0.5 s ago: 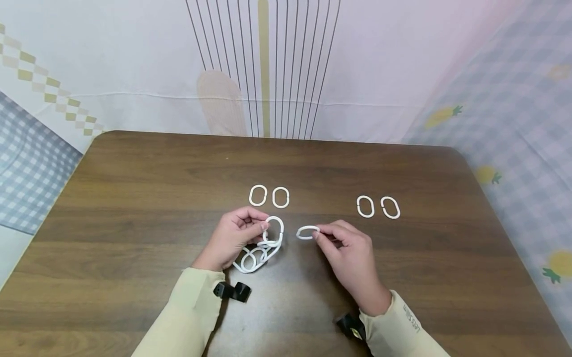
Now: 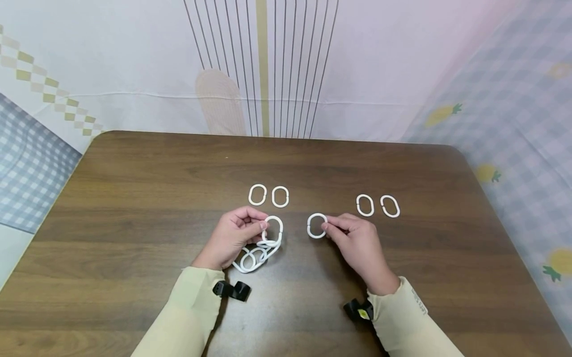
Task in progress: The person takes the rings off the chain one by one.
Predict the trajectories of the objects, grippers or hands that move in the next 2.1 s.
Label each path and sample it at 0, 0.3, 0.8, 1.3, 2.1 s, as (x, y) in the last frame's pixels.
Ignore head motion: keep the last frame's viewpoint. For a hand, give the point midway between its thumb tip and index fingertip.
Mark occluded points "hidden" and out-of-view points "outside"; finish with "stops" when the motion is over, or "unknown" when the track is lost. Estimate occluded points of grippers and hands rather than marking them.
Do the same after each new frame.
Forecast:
white plastic ring: (317, 226) (322, 218) (330, 208) (333, 203) (339, 202)
right hand: (324, 223) (329, 216) (336, 206) (340, 201) (345, 199)

